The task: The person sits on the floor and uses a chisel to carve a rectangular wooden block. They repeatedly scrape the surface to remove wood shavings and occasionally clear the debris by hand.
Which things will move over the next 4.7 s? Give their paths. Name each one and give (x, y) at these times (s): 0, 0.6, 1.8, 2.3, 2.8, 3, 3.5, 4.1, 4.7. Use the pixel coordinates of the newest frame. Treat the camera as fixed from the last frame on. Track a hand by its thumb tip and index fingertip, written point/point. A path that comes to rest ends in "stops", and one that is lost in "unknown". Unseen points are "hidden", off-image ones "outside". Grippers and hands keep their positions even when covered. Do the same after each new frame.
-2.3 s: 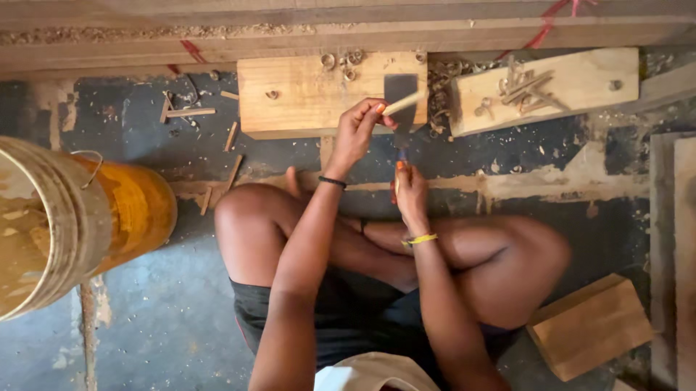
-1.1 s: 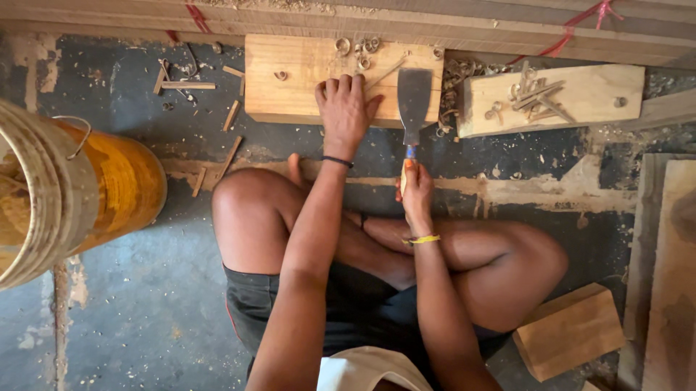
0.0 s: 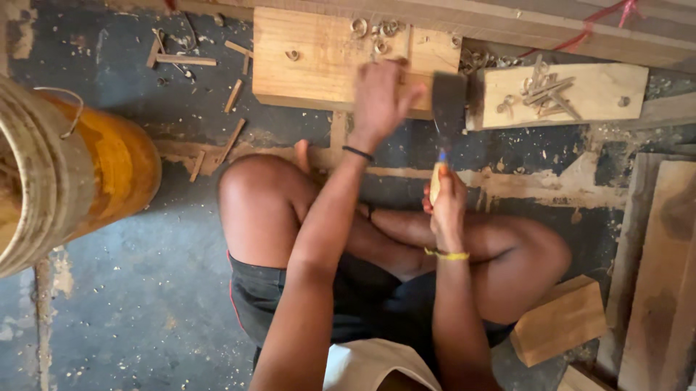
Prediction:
wide-blade chisel with yellow and blue handle: (446, 137) (421, 149) (412, 137) (413, 126) (415, 105) (416, 90) (407, 82) (469, 124) (452, 123)
left hand: (427, 84)/(405, 64) (468, 146)/(449, 137) (451, 124)/(435, 120) (452, 117)/(435, 114) (454, 94)/(438, 90) (459, 79)/(438, 77) (450, 67)/(427, 68) (415, 81)/(417, 50) (420, 85)/(419, 54)
right hand: (445, 168)/(434, 176) (429, 184)/(416, 194) (414, 172)/(402, 181) (413, 164)/(403, 173) (415, 140)/(404, 157) (413, 127)/(404, 139) (409, 116)/(397, 131) (465, 158)/(445, 163) (451, 159)/(437, 168)

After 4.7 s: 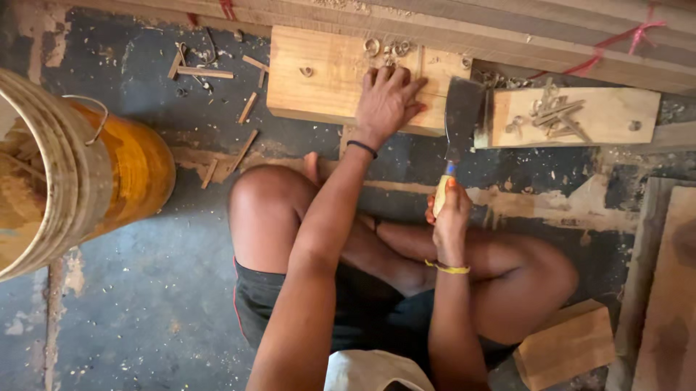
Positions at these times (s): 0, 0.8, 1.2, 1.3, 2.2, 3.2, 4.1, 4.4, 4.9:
wide-blade chisel with yellow and blue handle: (456, 146) (434, 160) (429, 150) (428, 150) (427, 129) (426, 107) (446, 151) (453, 154) (439, 161)
left hand: (425, 108)/(425, 78) (474, 174)/(478, 141) (466, 156)/(467, 137) (465, 147)/(462, 138) (461, 119)/(460, 115) (444, 101)/(449, 86) (429, 110)/(427, 82) (437, 106)/(425, 48) (484, 161)/(493, 120)
right hand: (454, 180)/(440, 189) (441, 190)/(429, 197) (429, 182)/(418, 192) (429, 179)/(419, 191) (425, 158)/(414, 170) (432, 135)/(418, 150) (433, 182)/(429, 188) (451, 185)/(441, 189) (448, 194)/(431, 200)

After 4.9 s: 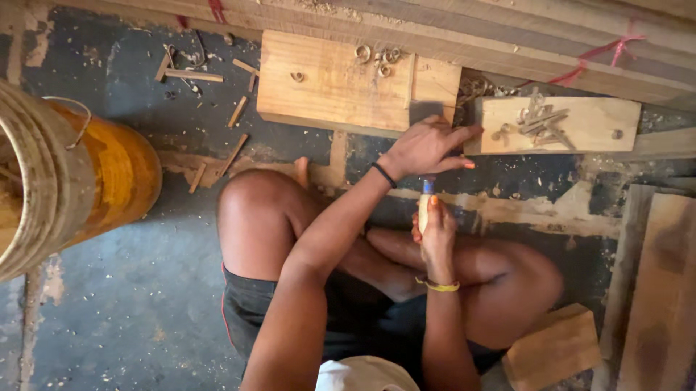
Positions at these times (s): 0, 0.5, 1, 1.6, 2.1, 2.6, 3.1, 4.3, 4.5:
wide-blade chisel with yellow and blue handle: (427, 166) (416, 156) (415, 150) (417, 138) (419, 125) (429, 126) (445, 157) stops
left hand: (470, 166)/(478, 126) (446, 133)/(446, 131) (447, 129)/(447, 125) (445, 117)/(448, 115) (452, 101)/(453, 99) (446, 120)/(448, 107) (415, 116)/(407, 100) (413, 114)/(410, 102) (413, 111)/(412, 97)
right hand: (436, 198)/(420, 205) (422, 186)/(410, 200) (417, 179)/(405, 195) (416, 170)/(404, 183) (419, 153)/(409, 172) (441, 152)/(421, 165) (447, 186)/(430, 198) stops

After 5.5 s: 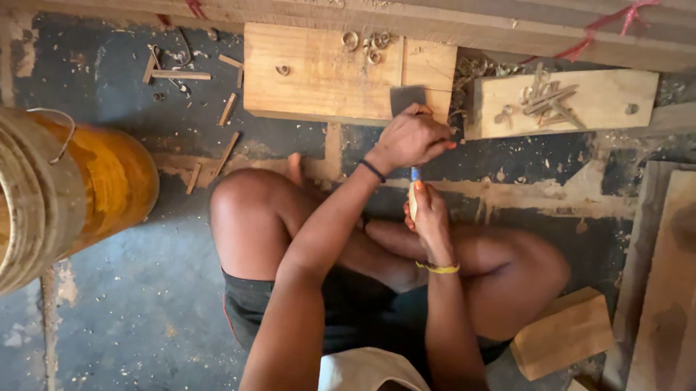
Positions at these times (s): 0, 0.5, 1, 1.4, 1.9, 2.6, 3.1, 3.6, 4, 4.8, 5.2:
wide-blade chisel with yellow and blue handle: (413, 152) (414, 139) (414, 133) (412, 116) (414, 91) (455, 124) (436, 130) (433, 132) (436, 133) (419, 93) (417, 107)
thin pale wooden stick: (401, 62) (401, 62) (401, 62) (401, 62) (401, 62) (401, 62) (401, 62) (391, 98) (427, 120) (568, 75) hidden
left hand: (452, 147)/(442, 142) (456, 127)/(440, 127) (454, 126)/(442, 123) (456, 109)/(442, 106) (460, 75)/(454, 70) (387, 96)/(376, 90) (412, 94)/(391, 77) (376, 118)/(377, 107) (408, 143)/(414, 133) (566, 86)/(566, 71) (558, 119)/(562, 84)
right hand: (420, 182)/(412, 199) (418, 171)/(408, 186) (415, 166)/(404, 183) (416, 150)/(405, 168) (415, 122)/(404, 140) (450, 157)/(433, 167) (429, 158)/(417, 165) (426, 158)/(417, 165) (428, 159)/(417, 172) (417, 147)/(408, 151) (408, 147)/(401, 151)

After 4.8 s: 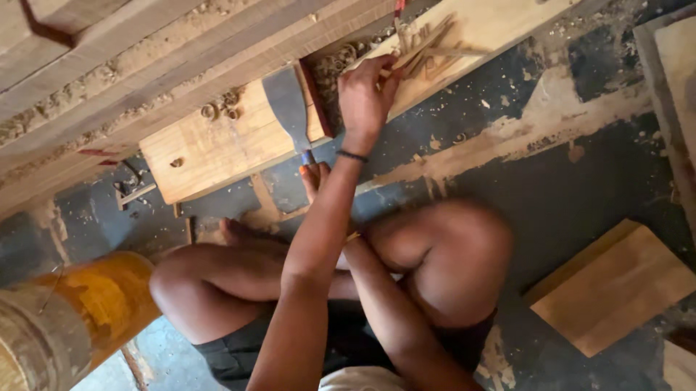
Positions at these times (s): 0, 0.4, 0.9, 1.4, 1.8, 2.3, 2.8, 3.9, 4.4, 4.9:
wide-blade chisel with yellow and blue handle: (299, 133) (301, 145) (347, 153) (333, 155) (337, 183) (324, 183) (321, 166) (332, 178) stops
thin brown wooden stick: (119, 198) (119, 198) (119, 198) (119, 198) (119, 198) (119, 198) (122, 187) (149, 189) (264, 123) (252, 120)
cluster of curled wood shavings: (223, 106) (223, 106) (223, 106) (257, 131) hidden hidden hidden hidden hidden hidden
left hand: (400, 73)/(391, 60) (368, 116)/(347, 88) (203, 138)/(168, 133) (288, 146)/(271, 116) (185, 152)/(168, 133) (122, 218)/(121, 210) (131, 195)/(118, 193) (146, 198)/(147, 203) (265, 132)/(262, 136) (244, 124)/(246, 133)
right hand: (319, 178)/(320, 183) (307, 182)/(310, 187) (351, 179)/(353, 187) (343, 192)/(342, 197) (346, 214)/(346, 223) (335, 216)/(337, 222) (330, 194)/(332, 202) (340, 205)/(338, 210) (330, 205)/(329, 214) (328, 207)/(328, 218)

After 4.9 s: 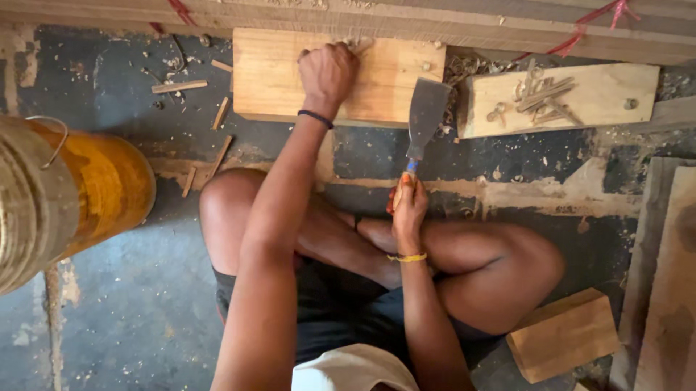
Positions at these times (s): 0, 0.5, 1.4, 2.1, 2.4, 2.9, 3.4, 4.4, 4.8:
wide-blade chisel with yellow and blue handle: (418, 144) (417, 148) (418, 145) (415, 153) (420, 156) (421, 159) (414, 155) (403, 147) (401, 146)
thin brown wooden stick: (357, 49) (357, 49) (380, 50) (376, 59) stops
left hand: (347, 49)/(341, 60) (361, 61)/(353, 68) (385, 59)/(373, 66) (383, 89)/(378, 49) (378, 83)/(375, 49) (376, 86)/(370, 46) (401, 91)/(380, 40) (443, 158)/(421, 146) (441, 156)/(419, 144)
right hand: (409, 174)/(399, 183) (406, 178)/(398, 186) (405, 176)/(397, 186) (405, 186)/(400, 195) (406, 190)/(403, 195) (413, 193)/(410, 201) (417, 187)/(406, 194) (416, 179)/(401, 185) (415, 179)/(401, 185)

